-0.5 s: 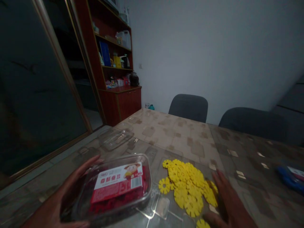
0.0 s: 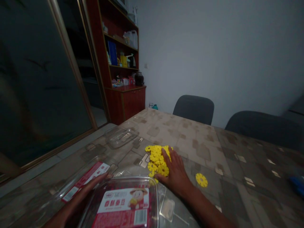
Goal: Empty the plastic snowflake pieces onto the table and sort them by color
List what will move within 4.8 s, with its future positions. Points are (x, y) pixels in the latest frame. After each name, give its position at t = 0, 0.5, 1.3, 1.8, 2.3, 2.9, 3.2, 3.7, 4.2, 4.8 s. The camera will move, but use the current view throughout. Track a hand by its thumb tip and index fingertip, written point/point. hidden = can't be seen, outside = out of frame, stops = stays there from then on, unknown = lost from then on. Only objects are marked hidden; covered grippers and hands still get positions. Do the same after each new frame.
clear plastic tub for red pieces: hidden hidden (159, 204) (159, 210) (158, 211) (157, 212) (158, 210) (161, 209) stops
clear lid with red label: hidden hidden (159, 197) (160, 208) (160, 208) (159, 209) (160, 208) (162, 204) (165, 201) (159, 168)
bunch of red plastic pieces: hidden hidden (160, 212) (157, 217) (156, 218) (156, 219) (155, 217) (155, 215) (157, 216) (159, 212)
pile of yellow snowflake pieces: (159, 160) (156, 154) stops
right hand: (157, 176)/(162, 151) (208, 188)/(207, 177) (160, 173)/(156, 177) (169, 184)/(166, 184) (169, 184)/(167, 183) (166, 183)/(169, 186) (165, 183)/(172, 186) (166, 176)/(176, 188) (173, 180)/(180, 191) unknown

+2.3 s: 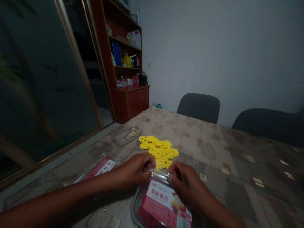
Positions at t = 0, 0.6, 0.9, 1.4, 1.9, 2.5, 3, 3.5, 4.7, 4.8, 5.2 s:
clear plastic tub for red pieces: (162, 206) (161, 207) (162, 206) (165, 205) (168, 206) (166, 206) (165, 206) (163, 198) (160, 122) (162, 121) (157, 125)
clear lid with red label: (164, 204) (164, 205) (167, 204) (170, 199) (172, 198) (175, 170) hidden hidden (148, 177) stops
bunch of red plastic pieces: (161, 213) (160, 214) (160, 212) (160, 211) (162, 211) (163, 208) (164, 206) (163, 198) (148, 156) stops
left hand: (149, 174)/(151, 172) (153, 175)/(153, 174) (154, 171)/(152, 171) (166, 163)/(160, 163) (166, 158)/(163, 171) (149, 131)/(151, 135) unknown
right hand: (173, 181)/(171, 180) (170, 179)/(172, 183) (169, 180)/(176, 183) (169, 173)/(180, 185) (177, 177)/(184, 188) unknown

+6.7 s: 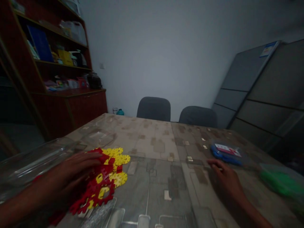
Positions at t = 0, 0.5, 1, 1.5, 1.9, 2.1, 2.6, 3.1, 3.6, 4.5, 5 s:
clear plastic tub for blue pieces: (227, 155) (227, 155) (215, 159) (190, 187) (191, 201) (187, 197) (165, 225) outside outside outside outside
clear lid with pink label: (228, 150) (227, 149) (216, 154) (191, 179) (191, 194) (187, 188) (164, 215) outside outside outside outside
bunch of blue snowflake pieces: (226, 157) (225, 157) (215, 162) (194, 195) (192, 213) (188, 205) outside outside outside outside outside
right hand: (213, 164)/(208, 163) (238, 151)/(241, 150) (229, 151)/(229, 152) (206, 186)/(205, 180) (200, 206)/(198, 178) (196, 226)/(185, 171) outside/(168, 184) (173, 221)/(153, 205) (172, 224)/(156, 198) (166, 206)/(157, 204) (163, 207)/(161, 212)

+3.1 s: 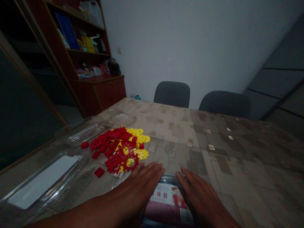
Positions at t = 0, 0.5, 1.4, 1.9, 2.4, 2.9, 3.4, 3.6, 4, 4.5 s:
clear plastic tub for blue pieces: (167, 206) (168, 208) (165, 206) (164, 206) (154, 198) (149, 194) (153, 199) (154, 198) (156, 199) (153, 197)
clear lid with pink label: (168, 201) (169, 204) (166, 203) (165, 204) (155, 197) (150, 193) (154, 199) (155, 198) (157, 197) (153, 195)
bunch of blue snowflake pieces: (166, 215) (167, 217) (164, 207) (163, 206) (152, 198) (148, 195) (151, 200) (152, 199) (154, 201) (151, 198)
left hand: outside/(164, 172) outside/(174, 176) (149, 180)/(152, 181) (146, 182)/(149, 180) (146, 182)/(149, 176) (147, 183)/(148, 178) (148, 183)/(145, 180) (147, 182)/(146, 179) (148, 177)/(147, 178) (153, 174)/(146, 182)
right hand: (189, 197)/(172, 180) (189, 199)/(176, 176) (185, 184)/(177, 180) (183, 184)/(181, 187) (163, 176)/(163, 180) (159, 178)/(163, 180) (154, 180)/(161, 182) (155, 180)/(162, 181) (159, 176)/(166, 180) (157, 176)/(167, 181)

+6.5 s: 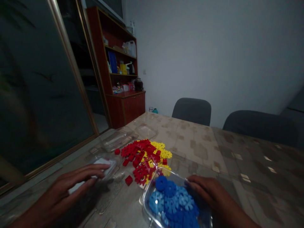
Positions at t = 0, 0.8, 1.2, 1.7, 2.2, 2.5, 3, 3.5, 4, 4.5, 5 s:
clear plastic tub for blue pieces: (176, 203) (144, 128) (138, 123) (117, 131) (120, 132) stops
bunch of blue snowflake pieces: (174, 204) (142, 146) (140, 156) stops
left hand: (93, 180)/(103, 177) (131, 129)/(133, 128) (129, 121)/(130, 124) (106, 124)/(102, 122) (105, 125)/(104, 120) (153, 164)/(165, 158) outside unknown
right hand: (188, 182)/(187, 195) (156, 146)/(155, 142) (161, 142)/(157, 140) (173, 151)/(170, 148) (161, 161)/(159, 148) (227, 172)/(220, 165) unknown

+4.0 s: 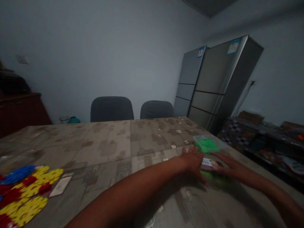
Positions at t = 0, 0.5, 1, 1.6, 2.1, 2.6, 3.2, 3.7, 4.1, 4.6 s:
labeled clear box of green pieces: (211, 170) (187, 185) outside outside outside outside outside outside outside outside
left hand: (207, 188)/(206, 154) (179, 206)/(185, 168) outside/(56, 210) outside/(26, 226) outside/(32, 224) outside/(53, 224) outside/(46, 225) outside outside outside
right hand: (213, 167)/(211, 158) (198, 201)/(189, 166) outside/(88, 198) (84, 214)/(83, 203) (80, 204)/(82, 212) (67, 214)/(79, 217) (75, 209)/(73, 217) (71, 220)/(78, 220) (77, 223)/(80, 221) (66, 211)/(76, 218)

